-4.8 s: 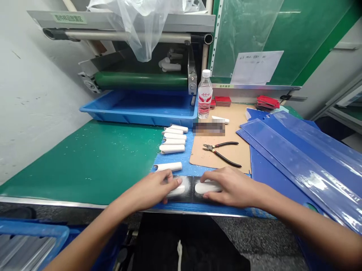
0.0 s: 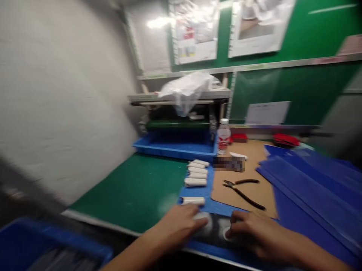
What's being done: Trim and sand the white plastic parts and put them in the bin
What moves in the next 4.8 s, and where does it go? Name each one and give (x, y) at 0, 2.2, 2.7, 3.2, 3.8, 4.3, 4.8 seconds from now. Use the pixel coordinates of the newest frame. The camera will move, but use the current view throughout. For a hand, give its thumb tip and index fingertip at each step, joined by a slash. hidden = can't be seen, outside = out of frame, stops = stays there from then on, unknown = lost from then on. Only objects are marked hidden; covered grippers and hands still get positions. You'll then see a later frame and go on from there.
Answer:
white plastic part: (200, 219) (194, 221) (211, 214) (206, 215) (201, 215) (201, 224) (206, 212)
white plastic part: hidden (252, 220) (235, 222) (260, 225) (247, 224) (250, 226) (241, 218)
left hand: (198, 230)/(205, 223) (200, 214)/(199, 215) (206, 209)/(199, 211) unknown

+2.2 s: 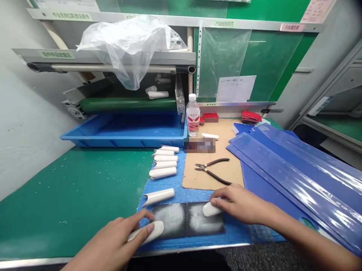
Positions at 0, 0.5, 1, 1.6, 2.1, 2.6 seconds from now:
white plastic part: (148, 232) (172, 215) (165, 218) (157, 221) (157, 231) (167, 211)
white plastic part: (215, 208) (198, 216) (223, 211) (211, 213) (214, 214) (206, 207)
left hand: (156, 221)/(157, 219) (164, 211)/(156, 215) unknown
right hand: (210, 202)/(208, 207) (207, 215)/(211, 209) (213, 214)/(215, 208) (209, 211)/(210, 212) (212, 208)/(214, 210) (211, 213)/(216, 206)

